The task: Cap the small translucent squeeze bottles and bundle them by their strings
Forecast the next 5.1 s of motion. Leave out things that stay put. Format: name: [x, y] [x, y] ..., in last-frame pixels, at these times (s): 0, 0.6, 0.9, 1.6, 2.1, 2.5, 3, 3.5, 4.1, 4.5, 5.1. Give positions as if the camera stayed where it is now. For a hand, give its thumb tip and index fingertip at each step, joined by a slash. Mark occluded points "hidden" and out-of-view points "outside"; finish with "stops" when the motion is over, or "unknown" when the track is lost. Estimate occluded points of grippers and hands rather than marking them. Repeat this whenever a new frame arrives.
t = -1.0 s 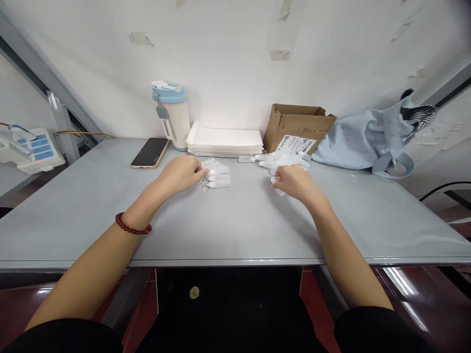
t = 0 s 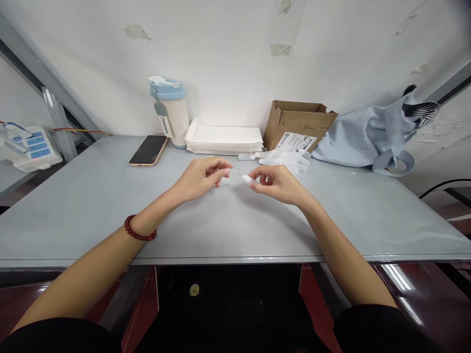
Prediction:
left hand: [230, 172]/[232, 170] [232, 177]/[234, 181] [233, 176]/[234, 180] [232, 179]/[234, 182] [231, 181]/[234, 186] [235, 182]/[236, 179] [231, 179]/[233, 182] [231, 183]/[233, 186] [231, 184]/[235, 189] [231, 184]/[235, 174] [231, 183]/[230, 188]
right hand: [252, 186]/[249, 185] [248, 179]/[243, 178] [249, 178]/[243, 179] [245, 183]/[242, 184] [243, 184]/[240, 187] [243, 183]/[240, 184] [242, 183]/[241, 184] [242, 185]/[240, 189] [240, 185]/[239, 191] [239, 183]/[237, 185] [239, 185]/[236, 181]

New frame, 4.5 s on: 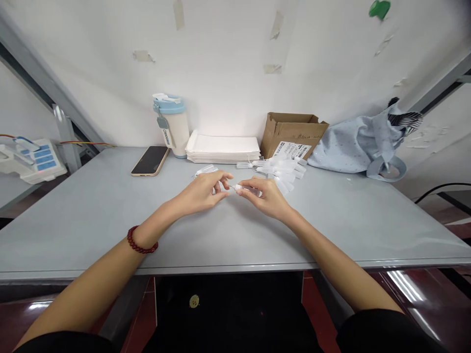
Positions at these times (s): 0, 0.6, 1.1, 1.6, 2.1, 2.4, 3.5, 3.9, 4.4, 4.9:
small translucent squeeze bottle: [246, 189] [245, 190] [216, 169] [215, 172] [217, 171] hidden hidden hidden hidden hidden
small translucent squeeze bottle: hidden hidden hidden hidden [280, 186] [275, 180] [248, 185] [247, 187] stops
left hand: [229, 192]/[234, 182] [230, 191]/[229, 196] [204, 171]/[203, 176] [202, 169]/[197, 178] [207, 170]/[203, 180] [217, 177]/[211, 187] [228, 183]/[229, 191] [230, 186]/[230, 193] [230, 186]/[232, 193] [229, 191]/[233, 198]
right hand: [238, 191]/[236, 193] [237, 193]/[235, 189] [272, 172]/[268, 166] [280, 172]/[282, 174] [275, 185]/[281, 187] [270, 185]/[272, 185] [248, 189]/[241, 189] [245, 190]/[240, 192] [245, 190]/[240, 192] [244, 192]/[240, 197]

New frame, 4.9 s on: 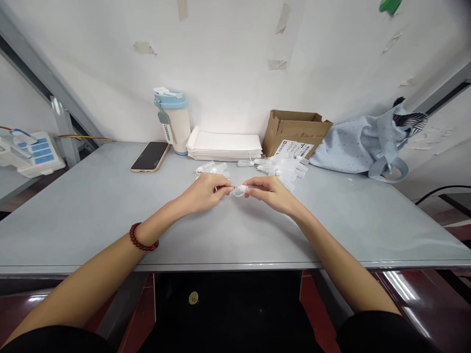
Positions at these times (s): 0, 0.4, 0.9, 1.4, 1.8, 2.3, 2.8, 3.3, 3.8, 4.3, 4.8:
small translucent squeeze bottle: [249, 188] [249, 191] [249, 191] [249, 188] [249, 189] [248, 194] [248, 195] [243, 190] [219, 176] [216, 171] hidden
left hand: [230, 189]/[234, 196] [230, 189]/[233, 197] [230, 191]/[233, 198] [232, 189]/[236, 189] [233, 189]/[234, 194] [231, 195]/[234, 200] [232, 197]/[234, 202] [227, 192]/[227, 197] [203, 180]/[198, 187] [200, 175]/[189, 177] [212, 172]/[206, 183]
right hand: [246, 190]/[242, 196] [246, 191]/[243, 198] [246, 193]/[241, 199] [246, 189]/[240, 193] [245, 191]/[239, 193] [245, 194]/[237, 198] [244, 197]/[237, 201] [241, 191]/[237, 191] [254, 171]/[244, 163] [251, 165]/[243, 166] [254, 167]/[251, 162]

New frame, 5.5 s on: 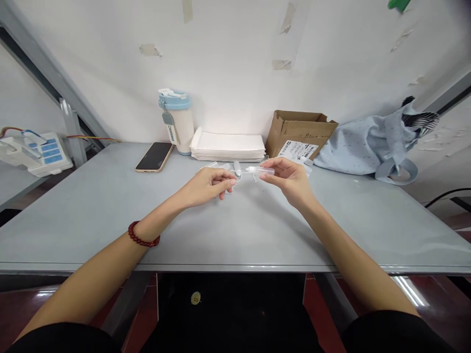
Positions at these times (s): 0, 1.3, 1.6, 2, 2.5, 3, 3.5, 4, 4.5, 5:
small translucent squeeze bottle: [261, 171] [255, 179] [252, 179] [251, 181] [249, 184] [248, 181] [252, 178] [250, 182] stops
left hand: [237, 182]/[238, 184] [236, 179]/[234, 190] [237, 179]/[233, 190] [235, 181]/[232, 192] [236, 185]/[233, 196] [234, 182]/[233, 191] [232, 175]/[228, 185] [233, 182]/[231, 190] stops
right hand: [261, 176]/[265, 169] [256, 183]/[260, 179] [254, 184]/[257, 185] [254, 185]/[252, 192] [255, 188]/[248, 197] [251, 188]/[249, 193] [252, 181]/[253, 176] [250, 183]/[250, 179] stops

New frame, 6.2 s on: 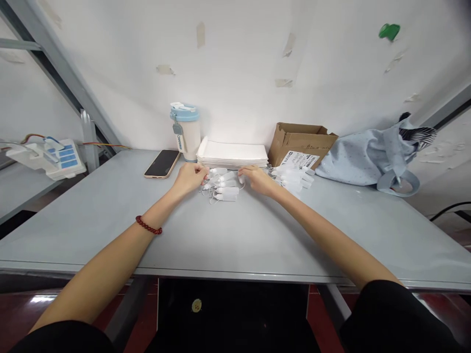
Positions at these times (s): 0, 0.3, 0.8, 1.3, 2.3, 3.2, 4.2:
small translucent squeeze bottle: [241, 178] [243, 178] [256, 180] [254, 186] [249, 190] stops
left hand: [211, 169]/[207, 179] [206, 173]/[203, 181] [221, 170]/[220, 174] [237, 179]/[236, 178] [238, 185]/[235, 194] [239, 190]/[237, 198] [238, 186]/[235, 197]
right hand: [256, 181]/[238, 178] [251, 176]/[241, 180] [258, 185]/[251, 180] [254, 192]/[249, 186] [251, 195]/[246, 189] [251, 195]/[246, 193] [252, 193]/[244, 189]

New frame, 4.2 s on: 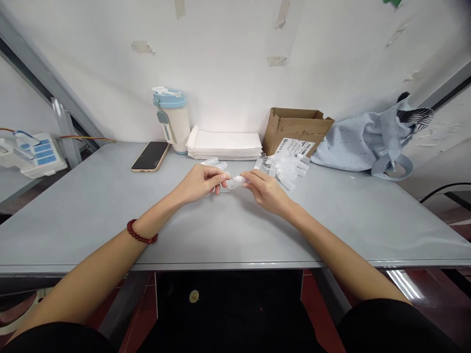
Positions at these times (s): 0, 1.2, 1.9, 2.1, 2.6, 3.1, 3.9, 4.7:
small translucent squeeze bottle: [242, 179] [241, 179] [241, 181] [239, 182] [213, 157] [210, 163] [211, 162] hidden
small translucent squeeze bottle: [258, 164] [258, 164] [258, 164] [258, 164] [257, 168] [257, 169] [247, 171] [244, 175]
left hand: [230, 176]/[227, 188] [230, 171]/[229, 184] [231, 179]/[224, 188] [229, 183]/[222, 192] [203, 158]/[201, 165] [196, 159]/[195, 170] [231, 182]/[231, 184] [229, 177]/[225, 185]
right hand: [245, 183]/[237, 180] [242, 183]/[235, 178] [242, 185]/[235, 180] [240, 186]/[233, 181] [267, 171]/[252, 166] [260, 170]/[253, 169] [248, 176]/[237, 165] [247, 180]/[234, 168]

